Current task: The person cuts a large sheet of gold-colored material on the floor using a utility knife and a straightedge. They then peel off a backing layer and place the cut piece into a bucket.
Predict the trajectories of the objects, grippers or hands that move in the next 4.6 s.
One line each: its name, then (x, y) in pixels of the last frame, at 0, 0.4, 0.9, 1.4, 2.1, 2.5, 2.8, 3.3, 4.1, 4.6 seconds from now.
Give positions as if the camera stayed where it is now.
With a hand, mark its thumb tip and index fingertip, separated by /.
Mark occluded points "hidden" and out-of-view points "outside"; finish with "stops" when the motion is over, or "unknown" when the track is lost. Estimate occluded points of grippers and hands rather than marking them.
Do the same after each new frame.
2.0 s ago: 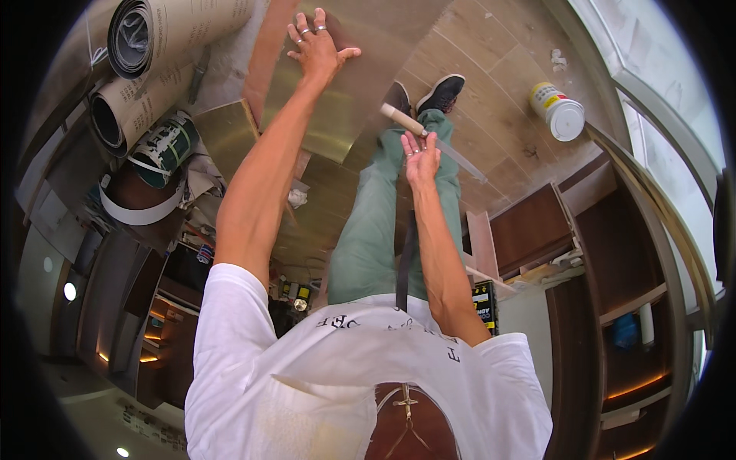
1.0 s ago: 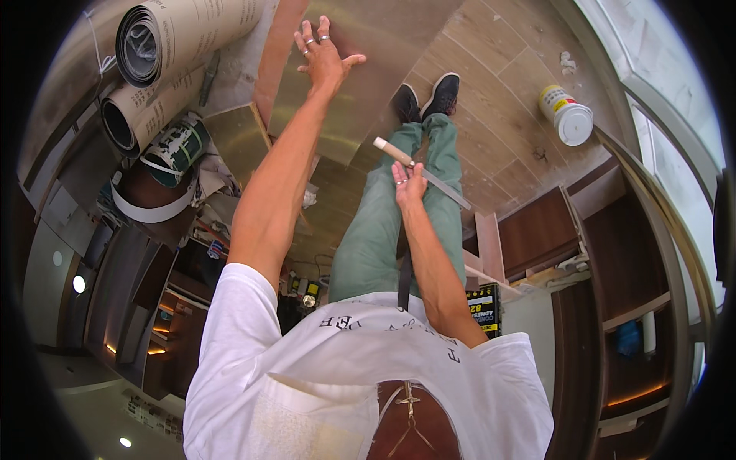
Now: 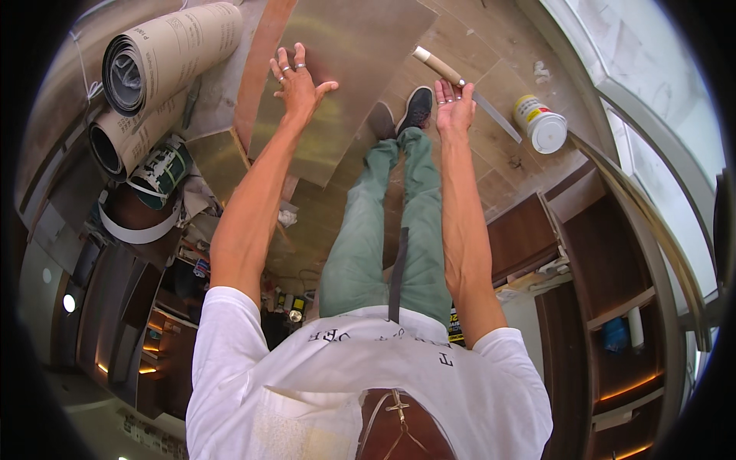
metal file with wooden handle: (471, 93) (503, 80) (508, 64) (452, 78) (320, 53) (311, 71) stops
thin gold edging strip: hidden hidden hidden hidden (399, 330) (399, 330) (399, 330) (405, 313) (406, 341) (313, 327)
left hand: (335, 85)/(302, 46) (337, 85)/(303, 46) (340, 83)/(305, 44) (345, 135)/(331, 122) (349, 226)/(342, 225) (346, 318)/(342, 319) (408, 315)/(408, 314) (431, 300)/(435, 299) (432, 325)/(433, 325) (350, 319)/(338, 316)
right hand: (474, 86)/(463, 83) (499, 68)/(488, 64) (502, 59)/(498, 59) (449, 88)/(447, 85) (337, 50)/(331, 35) (339, 71)/(318, 58) (375, 107)/(352, 97) (388, 190)/(371, 183) (370, 206)/(359, 201) (264, 273)/(267, 251)

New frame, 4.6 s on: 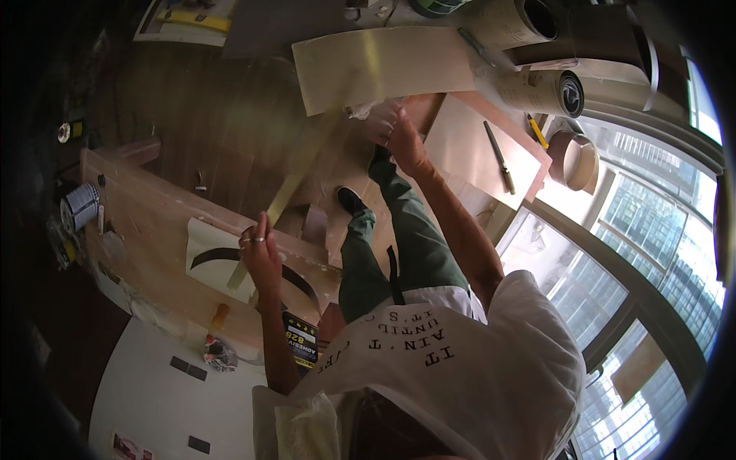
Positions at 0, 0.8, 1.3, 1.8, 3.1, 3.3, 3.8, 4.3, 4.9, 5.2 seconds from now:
gold laminated wooden panel: (385, 66) (390, 70) (413, 61) (455, 132) (460, 130) (464, 132) (480, 138) stops
thin gold edging strip: (287, 190) (346, 82) (356, 26) (496, 85) (492, 142) (494, 144) (506, 151) stops
left hand: (269, 235)/(262, 216) (286, 162)/(281, 163) (260, 82)/(260, 88) (374, 53)/(376, 51) (445, 114)/(445, 115) (448, 116)/(447, 116) (446, 118)/(445, 117) (458, 115)/(454, 113) (458, 113)/(454, 111) (464, 115)/(458, 114)
right hand: (403, 115)/(387, 106) (417, 87)/(415, 91) (437, 76)/(436, 77) (467, 163)/(457, 163) (492, 156)/(481, 162) (517, 194)/(511, 196) (541, 198)/(534, 197) (527, 195)/(521, 195) stops

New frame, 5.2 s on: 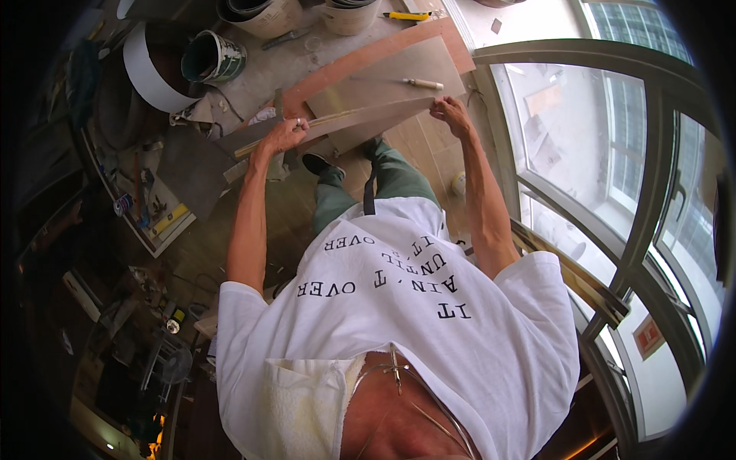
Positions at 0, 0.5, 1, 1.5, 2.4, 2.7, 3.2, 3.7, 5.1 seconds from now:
gold laminated wooden panel: (336, 117) (335, 117) (334, 125) (333, 127) (336, 131) (329, 131) (327, 133) (288, 139) (291, 142)
thin gold edging strip: (339, 123) (339, 122) (334, 120) (333, 120) (335, 125) (327, 123) (324, 125) (287, 134) (290, 137)
left hand: (301, 134)/(303, 131) (302, 132)/(303, 129) (300, 130)/(301, 130) (302, 130)/(302, 129) (305, 133)/(306, 134) (304, 129)/(305, 130) (304, 129)/(305, 128) (243, 152)/(242, 148) (247, 155)/(248, 150)
right hand: (436, 99)/(434, 102) (433, 98)/(432, 103) (434, 98)/(433, 102) (436, 100)/(438, 102) (433, 103)/(440, 97) (364, 125)/(359, 106) (363, 121)/(358, 111) (363, 120)/(358, 108) (338, 114)/(341, 101)

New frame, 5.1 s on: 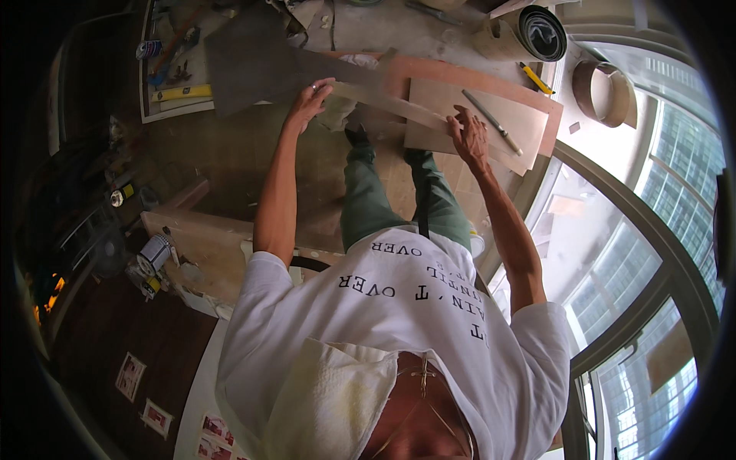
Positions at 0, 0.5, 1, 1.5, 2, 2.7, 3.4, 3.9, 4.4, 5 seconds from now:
metal file with wooden handle: (493, 122) (493, 122) (493, 122) (493, 122) (484, 121) (597, 177) (570, 201) (551, 180) (528, 164) (536, 136)
gold laminated wooden panel: (385, 108) (395, 113) (417, 110) (432, 118) (433, 127) (437, 123) (433, 122) (430, 112) (433, 115) (428, 111)
thin gold edging strip: (389, 103) (401, 112) (421, 117) (429, 129) (429, 146) (436, 128) (434, 117) (432, 111) (436, 114) (428, 109)
left hand: (331, 87)/(332, 83) (330, 90)/(330, 83) (332, 88)/(327, 79) (393, 109)/(394, 114) (417, 119)/(413, 122) (425, 100)/(414, 104) (432, 97)/(423, 97) (432, 96)/(423, 98) (437, 97)/(428, 100) (440, 100)/(436, 95)
right hand: (449, 121)/(456, 110) (354, 84)/(358, 66) (380, 99)/(386, 75) (442, 137)/(446, 119) (495, 130)/(499, 121) (575, 169)/(579, 164) (552, 182)/(556, 178) (527, 161)/(529, 156) (495, 143)/(497, 137) (493, 119)/(496, 112)

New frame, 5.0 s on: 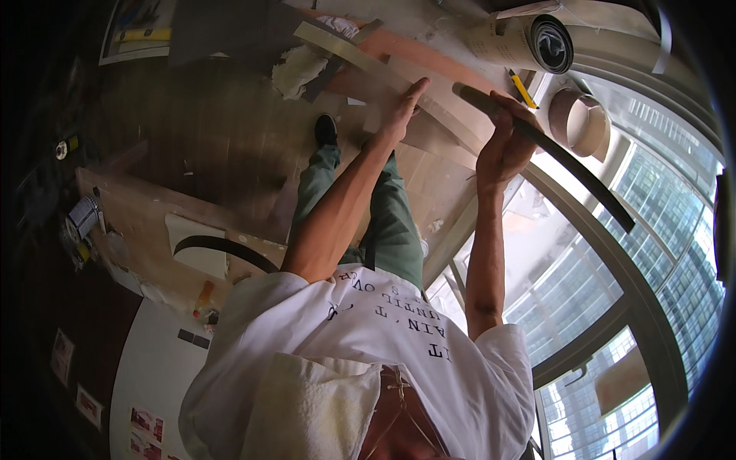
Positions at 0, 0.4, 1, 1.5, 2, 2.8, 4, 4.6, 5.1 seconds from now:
metal file with wooden handle: (544, 143) (465, 68) outside outside outside (440, 38) (517, 149) (507, 197) (483, 232)
gold laminated wooden panel: (408, 92) (404, 87) (387, 82) (391, 74) (397, 78) (396, 72) (398, 99) (390, 100) (386, 120)
thin gold edging strip: (408, 90) (402, 81) (387, 75) (394, 72) (399, 77) (398, 71) (398, 96) (389, 105) (376, 147)
left hand: (427, 81)/(420, 78) (417, 80)/(413, 71) (403, 80)/(406, 72) (432, 84)/(404, 76) (439, 90)/(405, 75) (429, 84)/(401, 75) (428, 96)/(413, 90) (415, 108)/(404, 102) (365, 119)/(365, 122)
right hand: (498, 111)/(504, 103) (404, 65)/(402, 55) (324, 13)/(322, 7) outside outside (392, 46)/(390, 40) (486, 130)/(495, 124) (483, 166)/(491, 164) (474, 225)/(472, 226)

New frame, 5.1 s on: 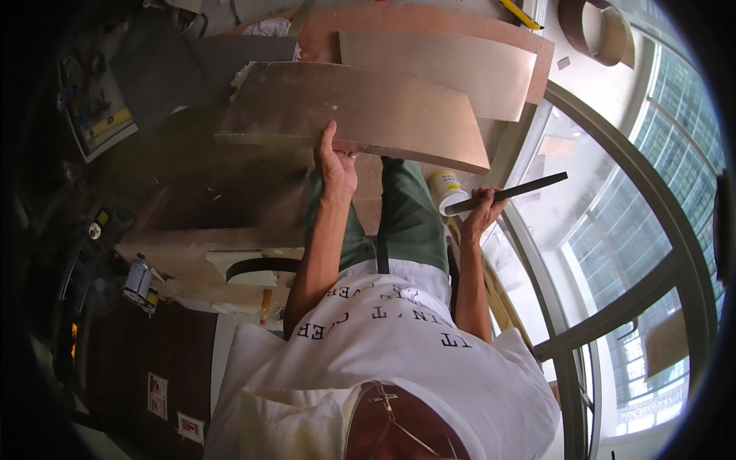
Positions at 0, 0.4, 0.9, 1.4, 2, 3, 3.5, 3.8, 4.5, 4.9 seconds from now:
metal file with wooden handle: (506, 193) (481, 204) (465, 190) (563, 211) (536, 196) (538, 203) (508, 185) (525, 167) (469, 80) (435, 144)
gold laminated wooden panel: (354, 113) (354, 122) (354, 123) (373, 108) (359, 92) (366, 82) (357, 110) (349, 105) (356, 19) (424, 76)
thin gold edging strip: (354, 147) (351, 171) (357, 155) (365, 135) (358, 94) (366, 79) (354, 137) (345, 155) hidden hidden
left hand: (330, 125)/(335, 123) (324, 152)/(323, 150) (322, 154)/(322, 151) (321, 108)/(332, 104) (336, 67)/(340, 70) (341, 56)/(326, 59) (331, 114)/(323, 113) (325, 134)/(320, 127) (300, 71)/(281, 41) (422, 38)/(420, 16)
right hand: (494, 190)/(492, 191) (471, 203)/(469, 203) (457, 192)/(454, 194) (550, 205)/(550, 191) (507, 160)/(515, 156) (509, 159)/(517, 157) (500, 183)/(494, 186) (515, 162)/(510, 170) (456, 88)/(448, 85) (430, 140)/(425, 137)

